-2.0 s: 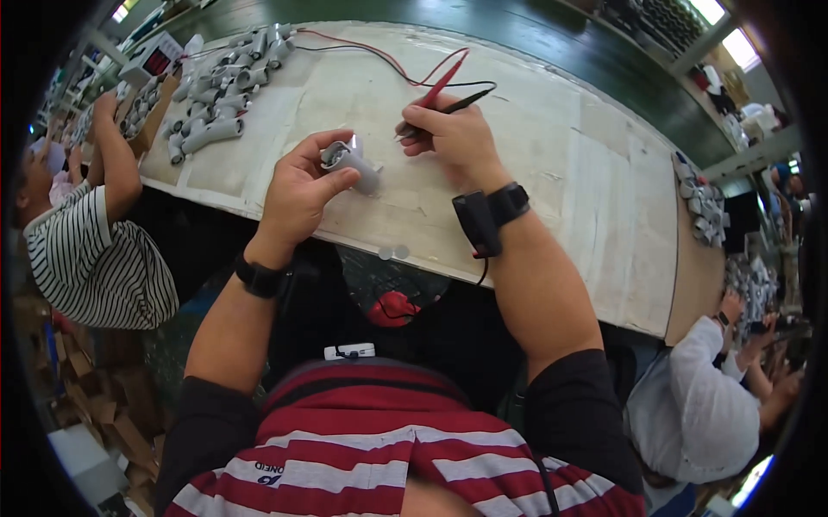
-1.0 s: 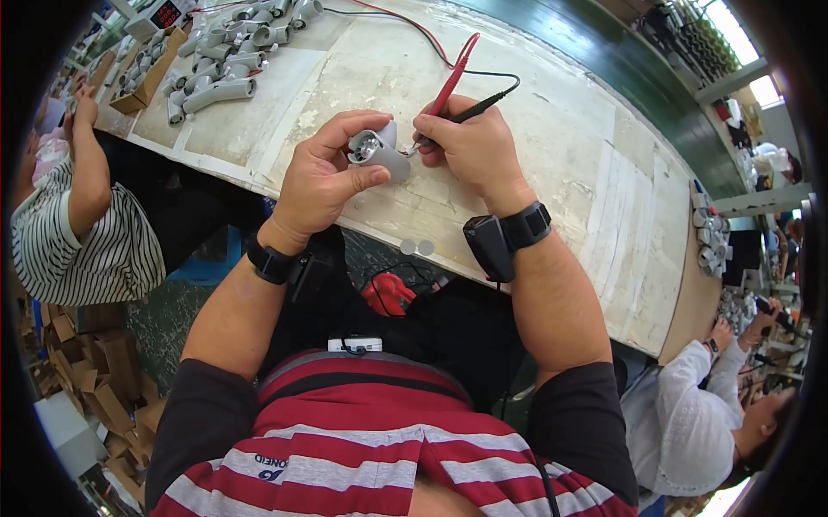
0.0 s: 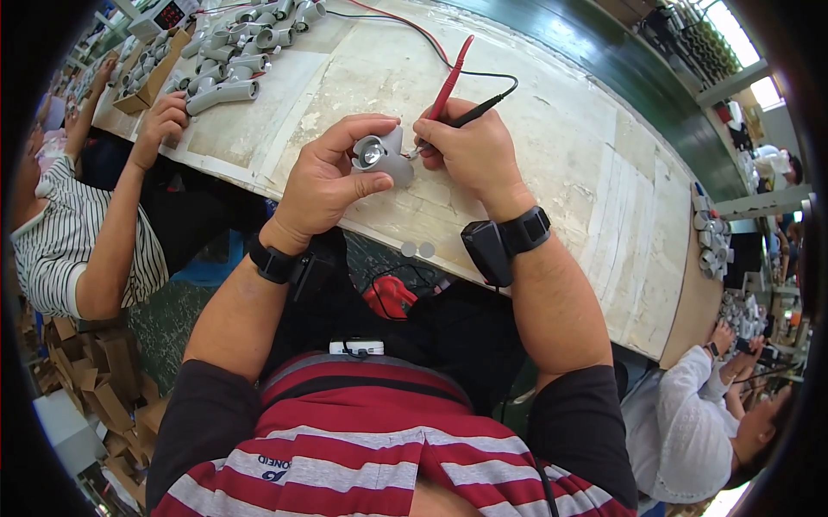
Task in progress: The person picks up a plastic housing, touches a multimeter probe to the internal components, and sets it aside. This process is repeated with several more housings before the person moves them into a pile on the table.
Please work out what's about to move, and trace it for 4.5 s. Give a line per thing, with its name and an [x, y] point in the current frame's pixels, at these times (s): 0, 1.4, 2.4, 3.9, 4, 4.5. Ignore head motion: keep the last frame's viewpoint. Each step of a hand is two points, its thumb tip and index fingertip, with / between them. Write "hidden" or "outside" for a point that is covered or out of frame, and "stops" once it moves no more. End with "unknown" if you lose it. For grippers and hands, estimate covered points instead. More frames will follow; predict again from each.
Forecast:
red and black test probes: [444, 111] [447, 112] [476, 102] [475, 87] [493, 90] [472, 84]
gray plastic housing: hidden [630, 202] [630, 202] hidden hidden [664, 230]
left hand: [393, 187]/[395, 124] [395, 180]/[393, 111] [386, 174]/[388, 144] [631, 221]/[655, 198] [646, 198]/[655, 191] [617, 197]/[629, 201]
right hand: [419, 124]/[422, 129] [421, 122]/[424, 129] [450, 101]/[445, 104] [449, 95]/[443, 98] [497, 101]/[479, 94] [457, 74]/[452, 77]

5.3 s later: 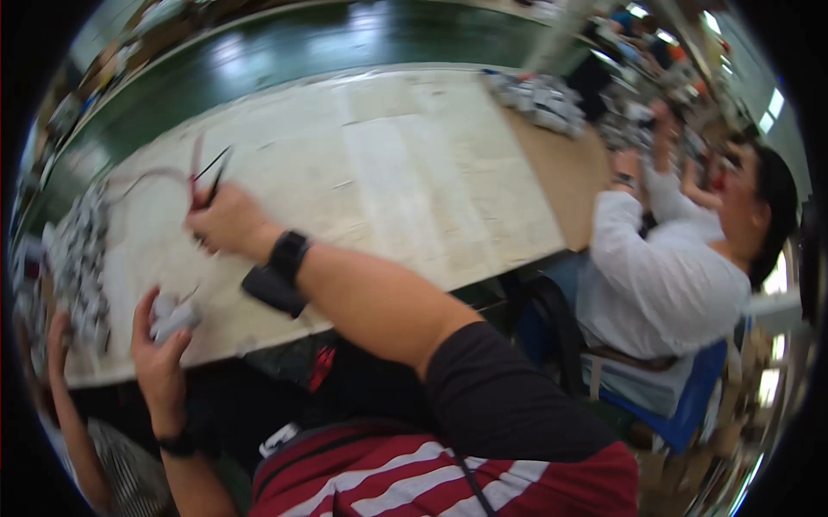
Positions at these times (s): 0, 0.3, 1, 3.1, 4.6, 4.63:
red and black test probes: [202, 191] [219, 195] [210, 219] [209, 220] [226, 184] [229, 181]
gray plastic housing: [175, 317] [184, 294] [180, 299] [174, 296] hidden hidden
left hand: [186, 333]/[156, 289] [208, 304]/[173, 266] [213, 303]/[182, 263] [221, 300]/[187, 255] [141, 228]/[134, 223] [139, 227]/[132, 222]
right hand: [191, 219]/[197, 224] [198, 215]/[204, 221] [199, 243]/[206, 244] [199, 245]/[206, 244] [209, 197]/[211, 202] [210, 197]/[212, 202]

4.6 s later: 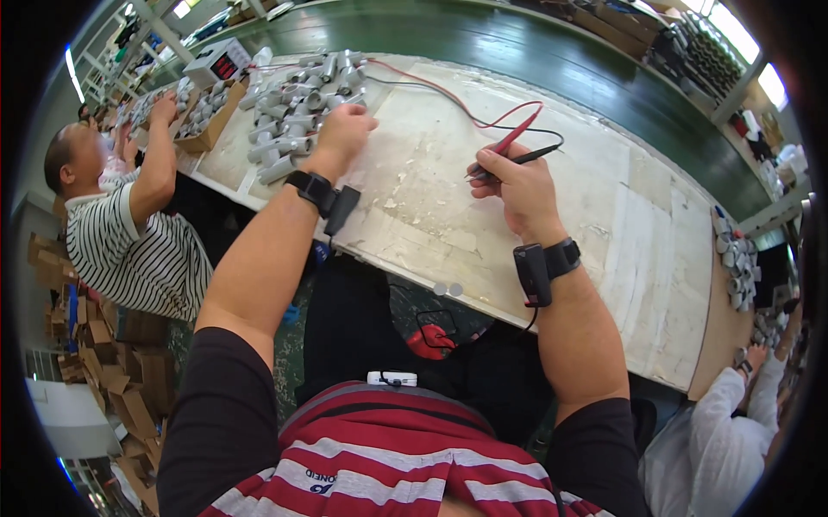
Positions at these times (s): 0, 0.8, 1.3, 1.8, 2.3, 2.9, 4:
red and black test probes: [507, 151] [498, 156] [503, 148] [512, 150] [501, 149] [508, 130] [496, 134]
gray plastic housing: hidden hidden hidden hidden [643, 256] [640, 272] [386, 166]
left hand: [370, 121]/[362, 112] [511, 387]/[570, 393] [266, 386]/[281, 373] [297, 256]/[326, 231] [363, 211]/[376, 179] [656, 262]/[666, 264] [383, 181]/[399, 158]
right hand: [483, 151]/[479, 156] [477, 153]/[477, 160] [480, 150]/[480, 158] [483, 152]/[488, 157] [476, 156]/[479, 160] [554, 175]/[543, 168] [471, 152]/[468, 156]

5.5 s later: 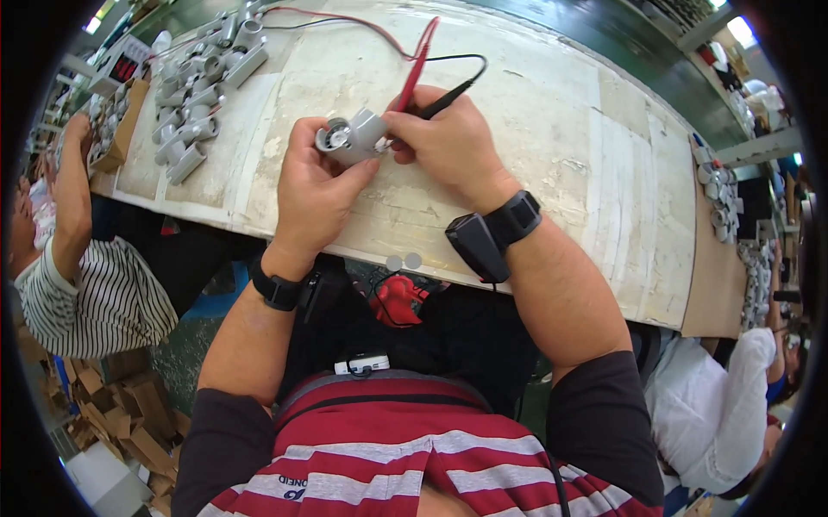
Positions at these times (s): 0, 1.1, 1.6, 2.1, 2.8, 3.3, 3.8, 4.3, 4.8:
red and black test probes: [414, 103] [374, 103] [374, 102] [372, 102] [399, 98] [404, 104] [420, 82] [402, 87] [403, 87]
gray plastic housing: [352, 137] [310, 146] [312, 146] [312, 146] [338, 149] [344, 149] [219, 120] [213, 126] [208, 131]
left hand: [368, 162]/[339, 131] [331, 159]/[316, 130] [334, 157]/[321, 123] [333, 159]/[321, 123] [358, 166]/[341, 129] [367, 163]/[337, 127] [246, 124]/[227, 108] [249, 154]/[239, 120] [288, 214]/[290, 170]
right hand: [381, 121]/[383, 123] [363, 124]/[368, 125] [363, 124]/[369, 125] [362, 125]/[366, 125] [373, 123]/[371, 123] [378, 118]/[382, 126] [394, 91]/[393, 100] [381, 100]/[386, 109] [391, 98]/[398, 99]

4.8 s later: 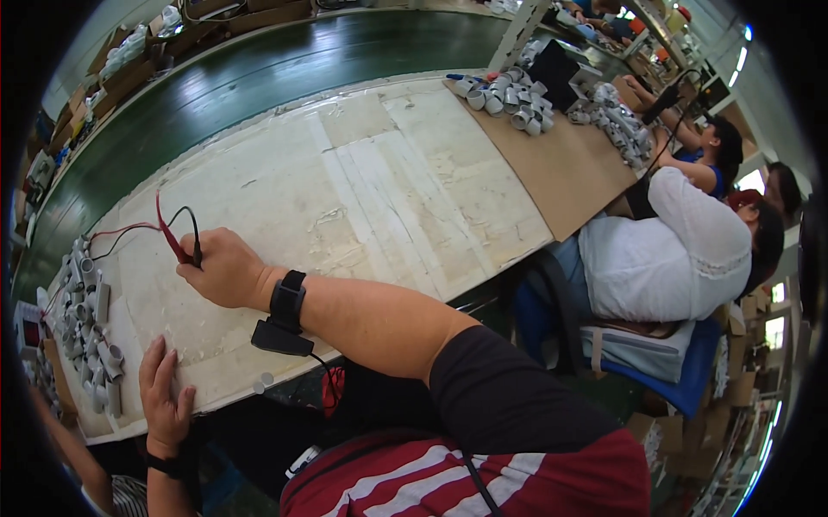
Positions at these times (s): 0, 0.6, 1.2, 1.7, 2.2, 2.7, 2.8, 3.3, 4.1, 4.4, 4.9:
red and black test probes: [189, 255] [194, 243] [197, 232] [203, 221] [211, 217] [238, 192] [240, 191] [246, 192] [213, 255] [258, 237] [224, 257]
right hand: [186, 269]/[192, 265] [196, 253]/[201, 251] [198, 244]/[202, 241] [197, 233]/[203, 227] [200, 232]/[207, 226] [216, 204]/[220, 207] [219, 201]/[222, 203] [226, 202]/[231, 203] [202, 275]/[217, 277] [247, 265]/[256, 266] [164, 326]/[170, 325]

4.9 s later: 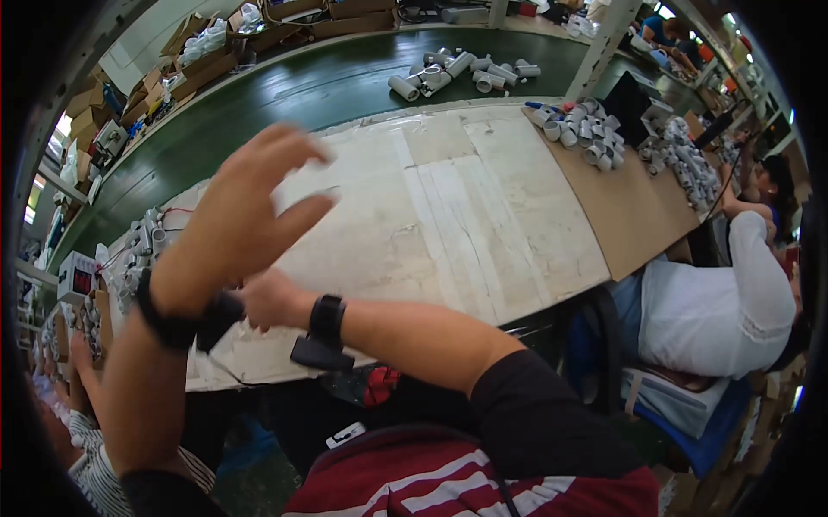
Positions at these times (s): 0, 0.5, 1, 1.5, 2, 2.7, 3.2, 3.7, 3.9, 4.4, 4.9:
red and black test probes: [297, 255] [265, 268] [237, 279] [231, 306] [233, 304] [236, 301] [237, 301] [238, 301] [238, 297] [240, 285] [184, 198]
gray plastic housing: [405, 87] [412, 79] [377, 91] [344, 269] stops
gray plastic housing: [488, 81] [488, 81] [488, 81] [488, 81] [488, 81] [488, 81] [399, 119] [357, 169] stops
gray plastic housing: [502, 74] [502, 74] [502, 74] [502, 74] [502, 74] [502, 74] [371, 122] [310, 172] stops
gray plastic housing: [527, 70] [527, 70] [527, 70] [527, 70] [527, 70] [527, 70] [405, 105] [397, 122] [404, 127] [321, 218] hidden
left hand: [316, 198]/[314, 163] [416, 96]/[392, 70] [370, 112]/[362, 94] [342, 202]/[352, 144] [397, 74]/[380, 59] [366, 166]/[366, 149] [392, 104]/[397, 86] [368, 151]/[377, 139] [407, 129]/[412, 102] [255, 236]/[263, 149] [278, 366]/[272, 346]
right hand: [230, 307]/[235, 307] [216, 322]/[203, 287] [225, 304]/[225, 309] [225, 322]/[232, 318] [228, 329]/[231, 333] [234, 322]/[239, 326] [233, 324]/[241, 328] [236, 324]/[245, 324] [233, 326]/[238, 322] [237, 310]/[245, 310] [187, 228]/[216, 219]

